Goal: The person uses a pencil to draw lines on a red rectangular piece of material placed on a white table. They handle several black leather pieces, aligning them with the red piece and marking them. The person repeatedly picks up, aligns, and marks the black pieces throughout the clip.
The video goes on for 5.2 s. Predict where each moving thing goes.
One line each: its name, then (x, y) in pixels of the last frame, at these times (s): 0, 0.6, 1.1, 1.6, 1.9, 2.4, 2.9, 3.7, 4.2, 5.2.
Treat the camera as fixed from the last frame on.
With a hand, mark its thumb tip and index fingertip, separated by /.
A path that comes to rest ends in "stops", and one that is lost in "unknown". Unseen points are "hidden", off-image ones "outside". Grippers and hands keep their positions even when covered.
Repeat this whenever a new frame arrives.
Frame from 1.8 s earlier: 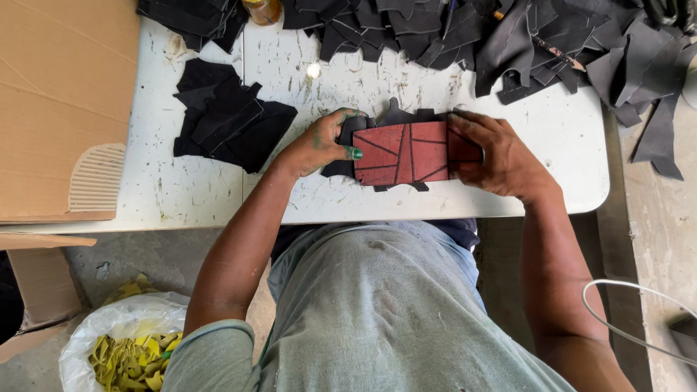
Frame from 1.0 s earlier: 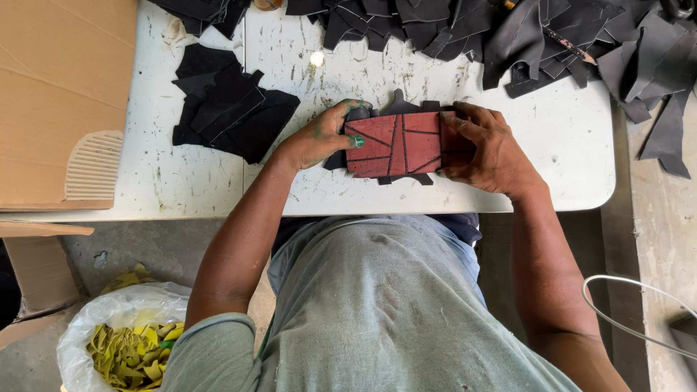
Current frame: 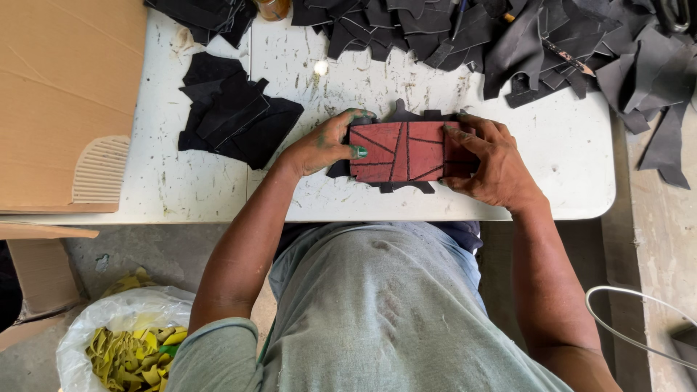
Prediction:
red template with black lines: (413, 151) (412, 152) (406, 151) (436, 142) (509, 141) (509, 90) (531, 100) (388, 140) (387, 152) (389, 149)
black leather patchwork panel: (401, 146) (402, 143) (397, 144) (394, 145) (383, 144) stops
left hand: (361, 154)/(367, 114) (367, 152)/(366, 117) (361, 151)/(361, 114) (363, 160)/(356, 107) (345, 154)/(353, 123) (346, 146)/(355, 122) (340, 145)/(350, 119) (340, 150)/(346, 121) (344, 143)/(340, 134) (344, 133)/(341, 122)
right hand: (449, 185)/(447, 129) (453, 167)/(473, 120) (453, 146)/(467, 144) (494, 134)/(494, 134) (567, 131)/(572, 130) (575, 102)/(575, 103) (593, 121)/(586, 116) (436, 138)/(451, 114) (449, 140)/(453, 116) (449, 134)/(448, 126)

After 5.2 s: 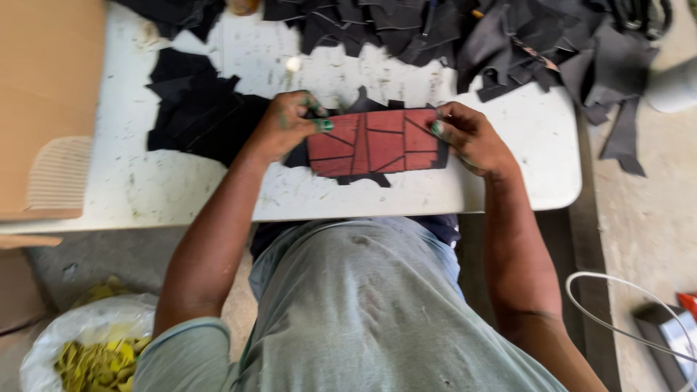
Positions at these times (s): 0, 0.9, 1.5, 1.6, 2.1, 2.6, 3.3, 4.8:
red template with black lines: (374, 143) (392, 134) (396, 122) (397, 122) (394, 123) (387, 121) (385, 133) (385, 134)
black leather patchwork panel: (367, 138) (382, 129) (386, 116) (387, 116) (387, 116) (379, 115) (379, 128) (380, 130)
left hand: (328, 127)/(325, 115) (329, 140)/(332, 116) (336, 151)/(340, 129) (332, 147)/(335, 126) (331, 139)/(334, 119) (323, 134)/(323, 123) (318, 137)/(325, 111) (329, 133)/(332, 110)
right hand: (433, 128)/(432, 120) (442, 134)/(442, 106) (446, 127)/(447, 105) (446, 126)/(447, 104) (444, 131)/(446, 107) (444, 143)/(442, 95) (442, 132)/(441, 100) (439, 129)/(436, 108)

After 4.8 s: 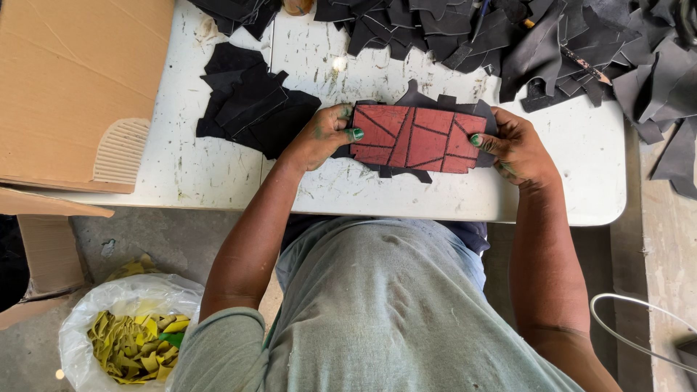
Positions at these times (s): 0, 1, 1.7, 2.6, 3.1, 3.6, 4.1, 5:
left hand: (361, 134)/(366, 113) (359, 132)/(362, 114) (367, 137)/(372, 126) stops
right hand: (472, 137)/(470, 116) (486, 141)/(482, 129) (473, 138)/(483, 95) (474, 115)/(480, 112) (469, 132)/(469, 118) (470, 133)/(469, 114) (469, 154)/(483, 105) (480, 136)/(481, 131)

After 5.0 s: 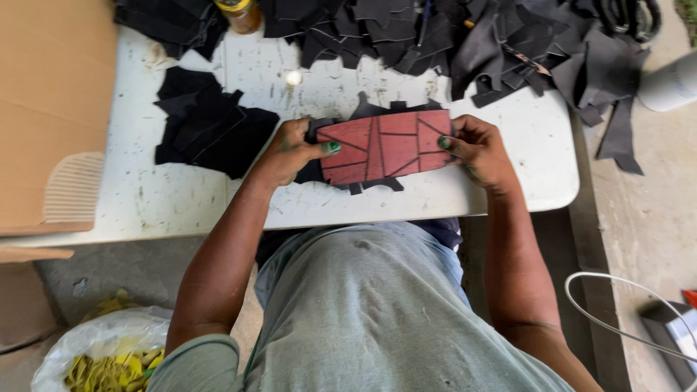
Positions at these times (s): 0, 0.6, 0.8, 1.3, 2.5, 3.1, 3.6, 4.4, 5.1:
red template with black lines: (384, 147) (405, 136) (403, 131) (412, 124) (397, 150) (393, 145) (401, 141) (397, 148) (383, 154)
black leather patchwork panel: (374, 145) (394, 123) (391, 123) (401, 112) (388, 141) (384, 139) (392, 126) (388, 138) (374, 147)
left hand: (336, 150)/(336, 133) (335, 140)/(318, 123) (335, 135)/(334, 108) (321, 121)/(327, 112) (340, 146)/(344, 109) (334, 150)/(340, 118) (333, 147)/(341, 119) (336, 153)/(340, 111) (329, 158)/(338, 133)
right hand: (442, 138)/(443, 133) (468, 131)/(475, 128) (471, 130)/(474, 120) (475, 130)/(480, 122) (466, 139)/(471, 133) (462, 136)/(464, 130) (468, 138)/(474, 128) (463, 142)/(467, 136) (439, 151)/(444, 123)

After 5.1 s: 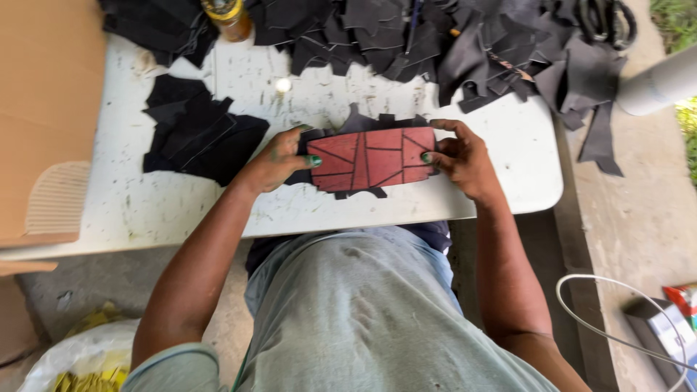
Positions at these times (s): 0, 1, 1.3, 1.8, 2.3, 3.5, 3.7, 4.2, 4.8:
red template with black lines: (371, 159) (454, 150) (471, 160) stops
black leather patchwork panel: (363, 152) (357, 158) (354, 157) (351, 171) (355, 168) (349, 106) (334, 88) (386, 64) (415, 55)
left hand: (318, 164)/(327, 139) (318, 172)/(327, 145) (317, 172)/(329, 143) (331, 155)/(329, 152) (330, 152)/(332, 146) (311, 118)/(316, 106) (321, 106)/(328, 90) (347, 100)/(339, 84) (358, 92)/(356, 88)
right hand: (427, 155)/(431, 127) (512, 127)/(516, 124) (454, 137)/(469, 106) (349, 157)/(339, 141) (349, 145)/(346, 139) (388, 128)/(400, 103) (390, 179)/(345, 161) (393, 97)/(386, 87) (383, 82)/(391, 77)

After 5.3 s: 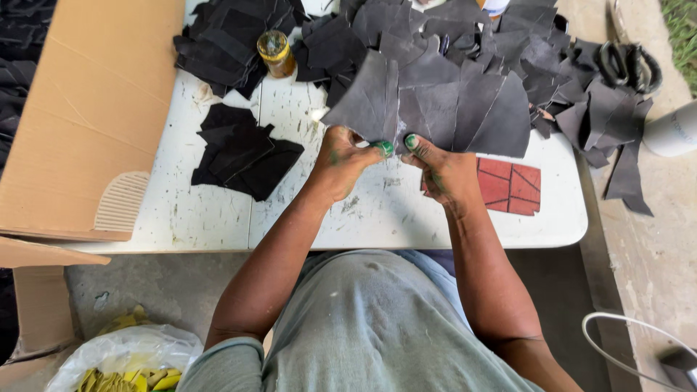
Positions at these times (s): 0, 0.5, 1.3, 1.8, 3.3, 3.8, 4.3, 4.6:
black leather patchwork panel: (430, 103) (428, 109) (435, 120) (452, 120) (383, 182) (394, 160) stops
left hand: (384, 151)/(373, 146) (381, 157)/(366, 148) (385, 139)/(385, 134) (405, 138)/(402, 134) (345, 170)/(358, 142) (354, 189)/(365, 158) stops
right hand: (413, 142)/(409, 143) (411, 157)/(409, 159) (416, 165)/(419, 151) (416, 140)/(415, 137) (401, 172)/(395, 165) (385, 164)/(379, 162) (381, 173)/(374, 169) (385, 178)/(377, 178)

